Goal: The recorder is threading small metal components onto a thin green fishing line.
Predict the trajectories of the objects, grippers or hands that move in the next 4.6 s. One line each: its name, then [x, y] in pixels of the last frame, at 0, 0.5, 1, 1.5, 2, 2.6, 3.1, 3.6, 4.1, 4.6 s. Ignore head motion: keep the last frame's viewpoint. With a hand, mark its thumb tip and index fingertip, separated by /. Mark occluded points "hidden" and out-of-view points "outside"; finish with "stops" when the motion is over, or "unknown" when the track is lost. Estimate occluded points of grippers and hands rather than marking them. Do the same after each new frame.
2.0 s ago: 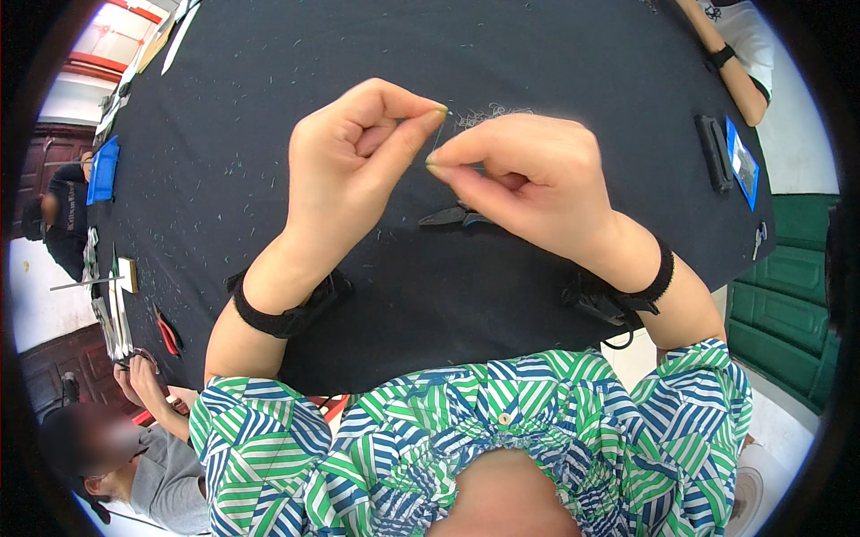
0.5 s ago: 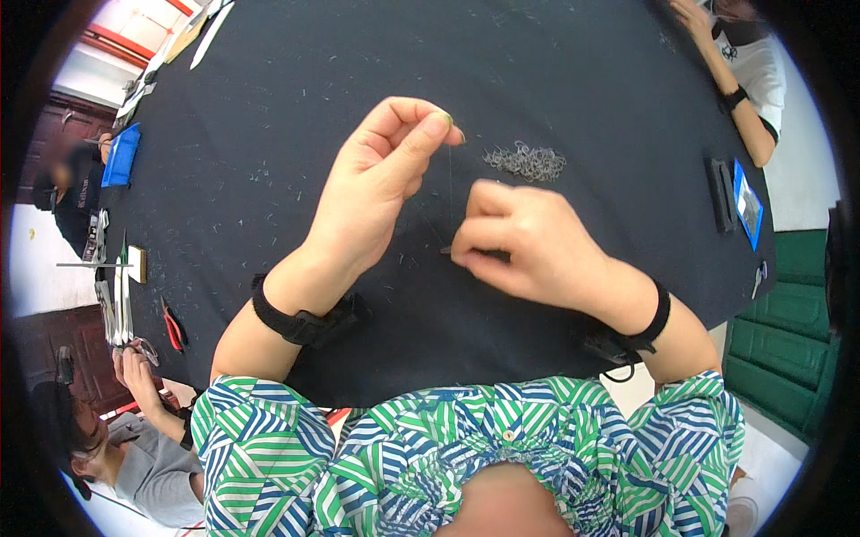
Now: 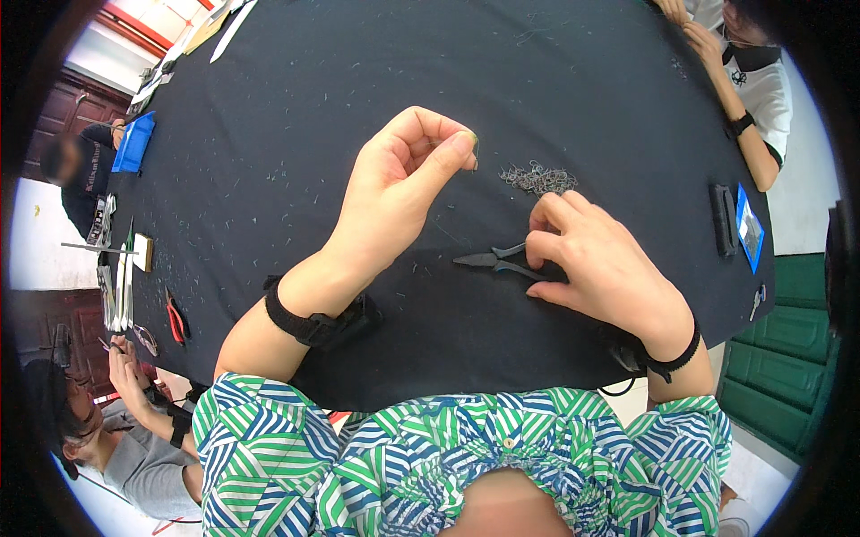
needle-nose pliers with grey and blue handles: [505, 260] [536, 169] [531, 169] [537, 161] [662, 94] [717, 101] [507, 265] [499, 263] stops
thin green fishing line: [476, 145] [455, 133] [471, 135] [471, 129] [521, 64] [508, 53] [470, 126] [516, 214] [520, 196] [514, 206]
left hand: [467, 139]/[470, 140] [447, 129]/[448, 130] [462, 141]/[461, 137] [456, 136]/[450, 135] [420, 98]/[422, 99] [399, 93]/[403, 89] [452, 134]/[448, 131] [488, 212]/[493, 203] stops
right hand: [543, 288]/[555, 262] [566, 221]/[583, 196] [559, 231]/[584, 209] [558, 215]/[580, 196] [668, 128]/[688, 135] [712, 118]/[722, 129] [541, 296]/[556, 276] [522, 237]/[509, 220] [536, 211]/[531, 182] [532, 221]/[531, 217]

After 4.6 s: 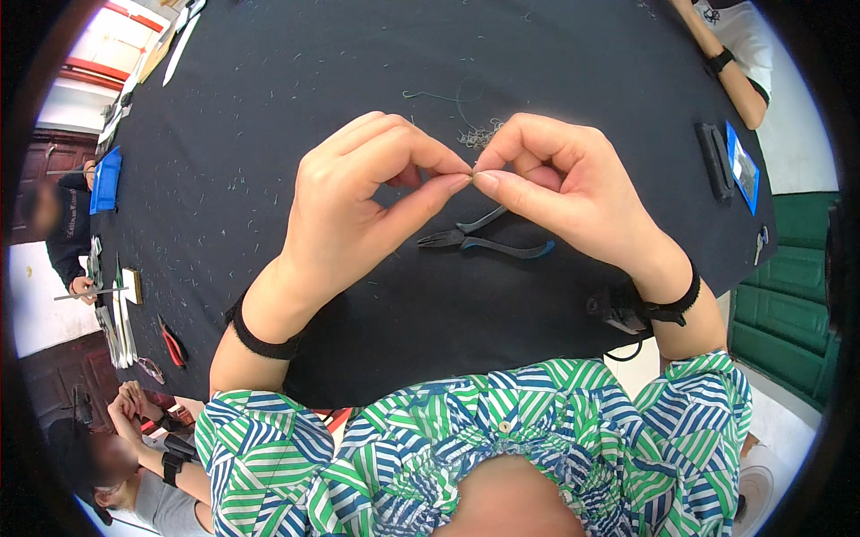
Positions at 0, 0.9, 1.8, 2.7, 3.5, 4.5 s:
thin green fishing line: [472, 170] [471, 168] [461, 88] [361, 165] hidden hidden
left hand: [447, 182]/[445, 171] [446, 177]/[447, 165] [364, 128]/[366, 105] [361, 168]/[366, 166] [151, 217]/[149, 220] [183, 198]/[186, 187]
right hand: [494, 183]/[494, 180] [493, 172]/[488, 169] [481, 83]/[490, 83] [388, 173]/[390, 164] [537, 41]/[530, 15] [550, 53]/[533, 32]

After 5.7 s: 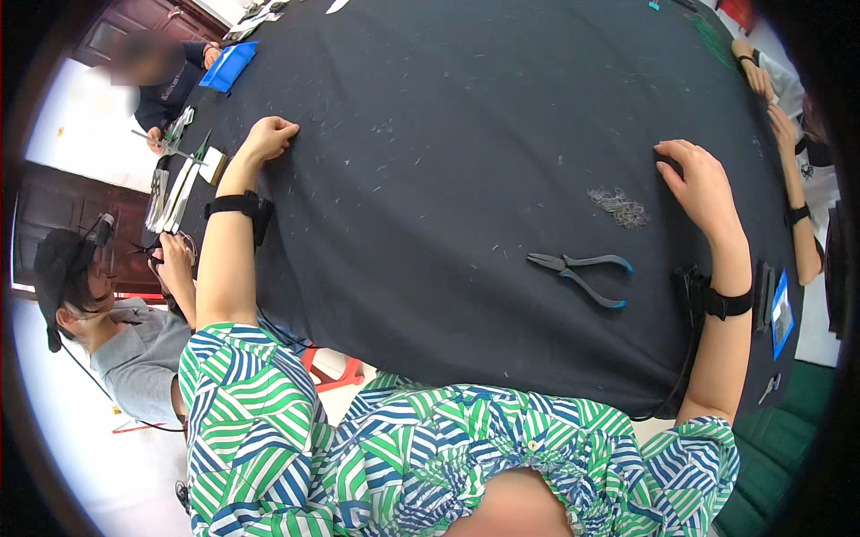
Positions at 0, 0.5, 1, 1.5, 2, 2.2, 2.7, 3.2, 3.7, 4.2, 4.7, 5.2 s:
thin green fishing line: hidden hidden hidden hidden [600, 139] [602, 141] [596, 151] [598, 152] [603, 162] [563, 129] [592, 180] [578, 212]
left hand: [299, 126]/[293, 133] [244, 147]/[235, 150] [397, 103]/[398, 91] [593, 193]/[593, 186] [592, 131]/[609, 148] [590, 129]/[598, 155] [589, 149]/[579, 158] [586, 158]/[579, 156] [599, 160]/[594, 183] [477, 89]/[465, 74] [581, 178]/[581, 178] [557, 202]/[547, 205]
right hand: [667, 163]/[665, 147] [669, 165]/[667, 149] [682, 154]/[678, 134] [664, 171]/[667, 162] [613, 152]/[610, 148] [611, 153]/[608, 149] [617, 156]/[608, 152] [626, 158]/[619, 134] [621, 168]/[620, 157] [632, 160]/[633, 151] [612, 192]/[619, 186] [603, 224]/[609, 218]

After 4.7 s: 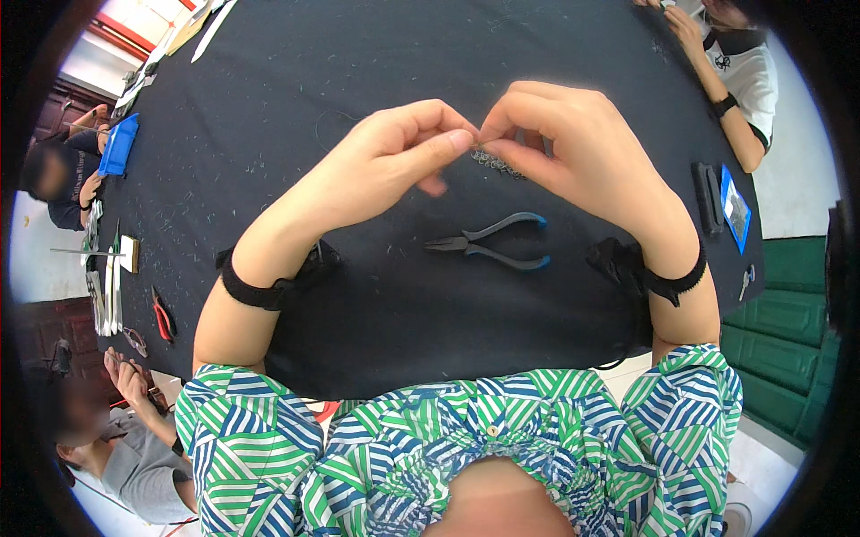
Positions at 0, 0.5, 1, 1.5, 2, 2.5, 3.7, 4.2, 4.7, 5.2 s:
thin green fishing line: [478, 142] [476, 178] [498, 179] [500, 175] [502, 183] [496, 176] [499, 178] [494, 176] [495, 175] [500, 173]
left hand: [465, 145]/[470, 144] [451, 176]/[444, 181] [461, 173]/[486, 180] [492, 164]/[499, 170] [485, 175]/[482, 174] [489, 158]/[497, 165] [488, 181]/[483, 183] [486, 170]/[485, 176] [492, 164]/[502, 179] [486, 176]/[486, 179]
right hand: [502, 147]/[508, 139] [504, 181]/[510, 173] [522, 183]/[527, 181] [519, 182]/[524, 175] [519, 189]/[526, 180] [516, 184]/[519, 172] [515, 182]/[520, 172] [517, 182]/[521, 173] [514, 184]/[519, 174] [518, 179]/[521, 168]

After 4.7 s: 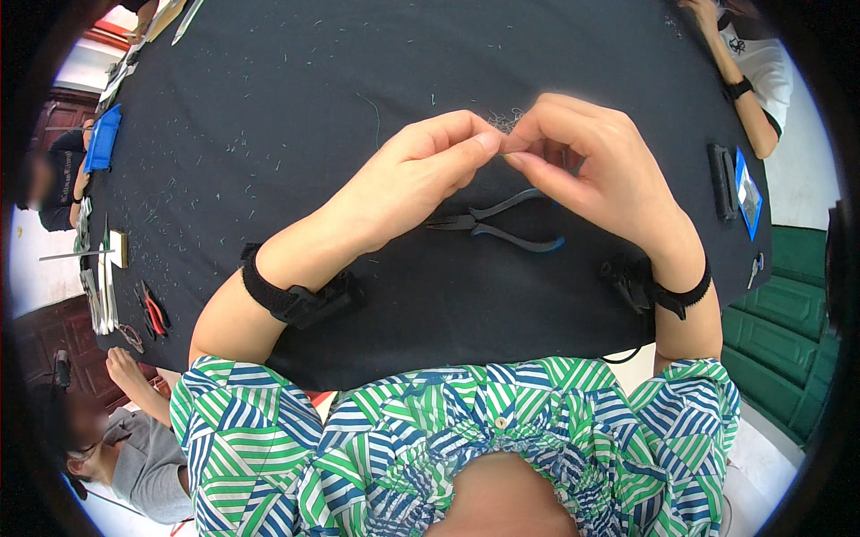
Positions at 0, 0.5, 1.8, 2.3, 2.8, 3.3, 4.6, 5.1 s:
thin green fishing line: [501, 149] [507, 146] [488, 116] [503, 141] [503, 148] [502, 150] [506, 142] [500, 151]
small metal fishing hook: hidden hidden [535, 118] [508, 138] stops
left hand: [498, 138]/[508, 152] [491, 150]/[490, 152] [482, 105]/[488, 116] [496, 139]/[494, 147] [497, 148]/[491, 153] [496, 148]/[489, 156] [500, 137]/[496, 142] [502, 135]/[499, 144]
right hand: [523, 160]/[528, 149] [527, 154]/[531, 141] [547, 121]/[549, 115] [526, 138]/[524, 119] [523, 145]/[529, 127] [520, 147]/[525, 128] [534, 140]/[542, 133] [518, 160]/[527, 147]

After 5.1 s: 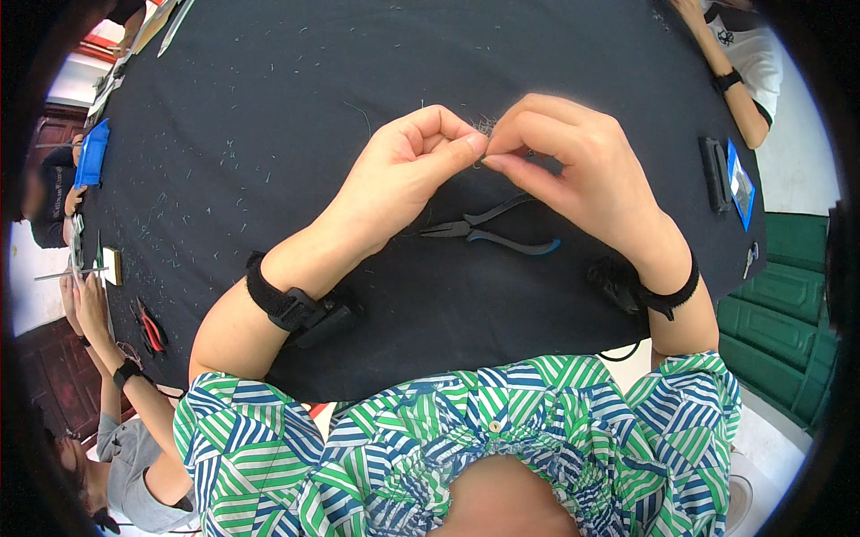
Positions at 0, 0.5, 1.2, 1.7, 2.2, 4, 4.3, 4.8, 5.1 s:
left hand: [483, 138]/[481, 147] [481, 135]/[483, 148] [485, 140]/[487, 160] [482, 135]/[483, 153] [487, 139]/[486, 157] [472, 123]/[485, 142] [473, 126]/[493, 143] [480, 136]/[489, 146] [484, 141]/[487, 144]
right hand: [500, 162]/[509, 148] [509, 145]/[515, 134] [502, 158]/[513, 141] [502, 157]/[507, 130] [497, 160]/[506, 136] [507, 146]/[509, 135] stops

